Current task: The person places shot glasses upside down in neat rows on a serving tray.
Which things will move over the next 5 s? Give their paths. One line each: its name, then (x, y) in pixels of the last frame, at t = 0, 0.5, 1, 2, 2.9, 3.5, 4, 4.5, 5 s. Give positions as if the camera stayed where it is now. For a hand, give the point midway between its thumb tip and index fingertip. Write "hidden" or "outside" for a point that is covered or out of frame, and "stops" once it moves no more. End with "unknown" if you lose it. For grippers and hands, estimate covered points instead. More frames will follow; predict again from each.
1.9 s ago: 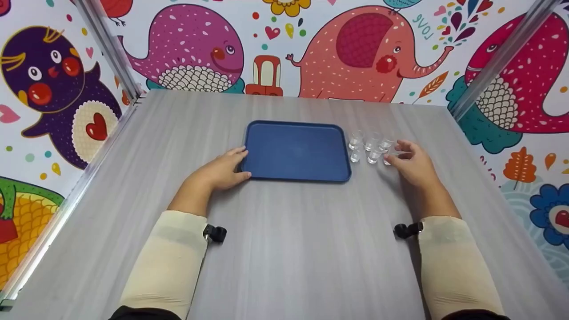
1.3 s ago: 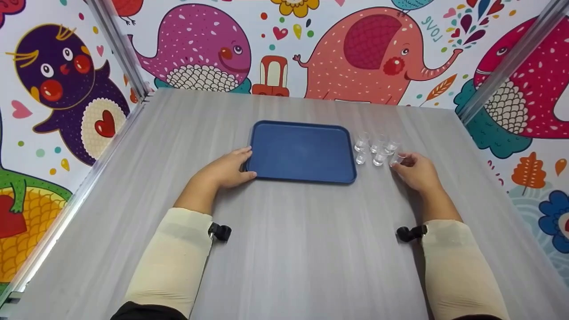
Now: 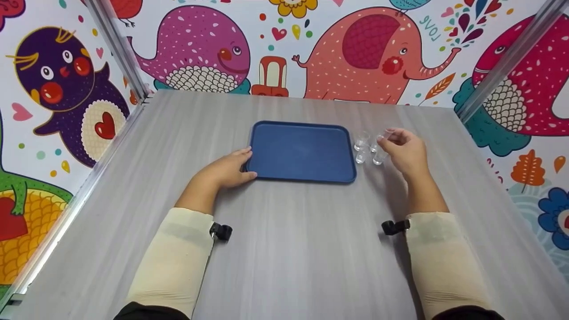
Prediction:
clear shot glass: (385, 137) (344, 127) (309, 125) (276, 158) (271, 167) stops
right hand: (380, 139) (342, 130) (307, 131) (273, 156) (275, 158) (328, 133) (369, 128) (396, 126) (398, 134)

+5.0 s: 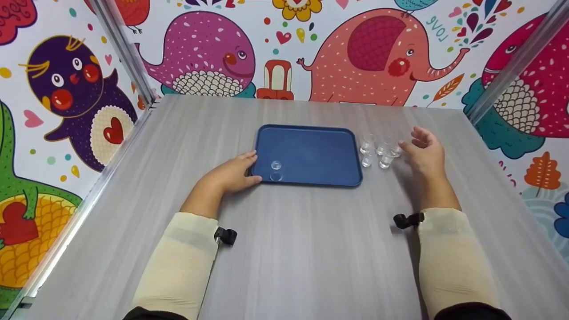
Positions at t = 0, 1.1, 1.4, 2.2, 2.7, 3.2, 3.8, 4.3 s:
clear shot glass: (397, 150) (398, 149) (399, 147) (400, 131) (359, 136) (325, 135) (303, 136) (297, 148)
right hand: (405, 136) (395, 154) (397, 150) (395, 134) (356, 139) (322, 141) (300, 144) (294, 148)

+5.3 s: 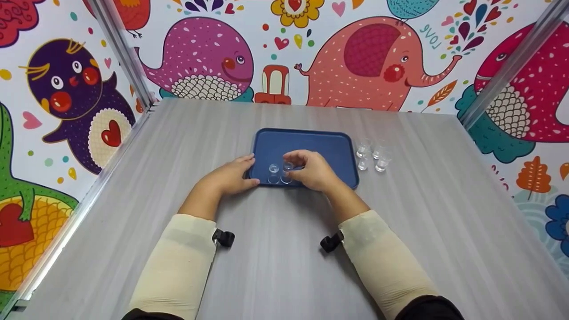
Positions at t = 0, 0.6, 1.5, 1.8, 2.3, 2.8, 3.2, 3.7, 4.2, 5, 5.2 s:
clear shot glass: (382, 164) (382, 164) (382, 164) (382, 164) (382, 164) (383, 162) (383, 162) (390, 151) (381, 145) (326, 134) (316, 136)
right hand: (284, 171) (300, 159) (374, 142) (388, 141) (385, 154) (379, 166) (378, 168) (385, 152) (377, 145) (321, 141) (311, 145)

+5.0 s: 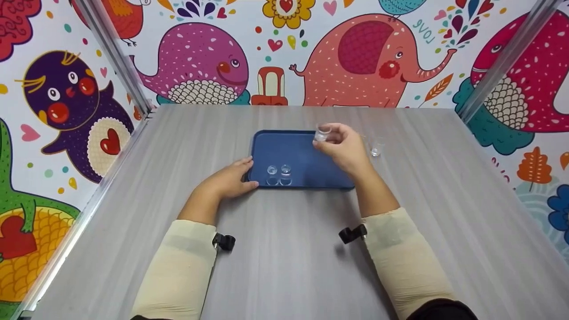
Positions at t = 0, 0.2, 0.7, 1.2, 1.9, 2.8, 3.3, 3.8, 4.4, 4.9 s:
clear shot glass: (322, 134) (312, 137) (300, 139) (300, 144) (302, 156) (299, 174) stops
right hand: (317, 141) (308, 145) (300, 148) (302, 148) (299, 152) (294, 172) (308, 155) (356, 130) (383, 137) (379, 148)

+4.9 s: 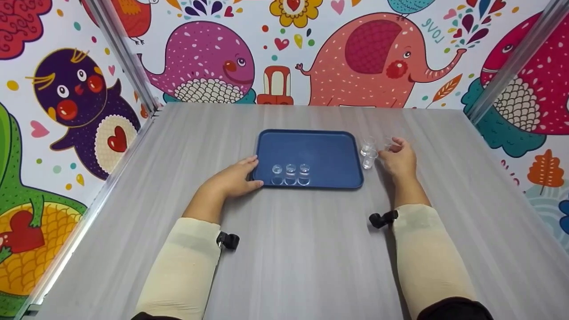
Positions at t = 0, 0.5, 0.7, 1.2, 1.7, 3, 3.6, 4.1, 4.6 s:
clear shot glass: (383, 147) (382, 148) (383, 147) (389, 138) (373, 129) (330, 132) (326, 142) (324, 154) (318, 173)
right hand: (386, 149) (383, 152) (383, 150) (385, 140) (367, 133) (329, 137) (325, 140) (321, 152) (315, 173)

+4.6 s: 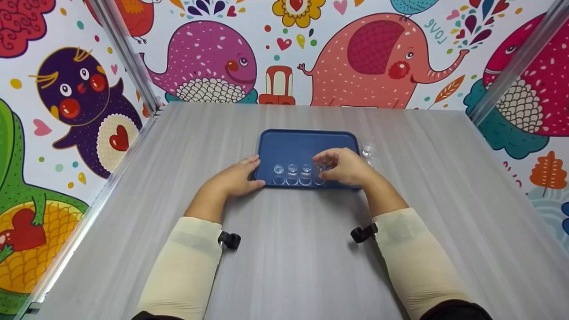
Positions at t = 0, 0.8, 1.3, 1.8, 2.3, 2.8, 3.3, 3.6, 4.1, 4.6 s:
clear shot glass: (370, 160) (370, 160) (370, 160) (370, 160) (370, 163) (371, 162) (371, 158) (370, 153) (364, 147) (355, 144)
right hand: (316, 173) (323, 161) (365, 146) (374, 150) (372, 159) (368, 168) (368, 163) (367, 159) (362, 151) (351, 148)

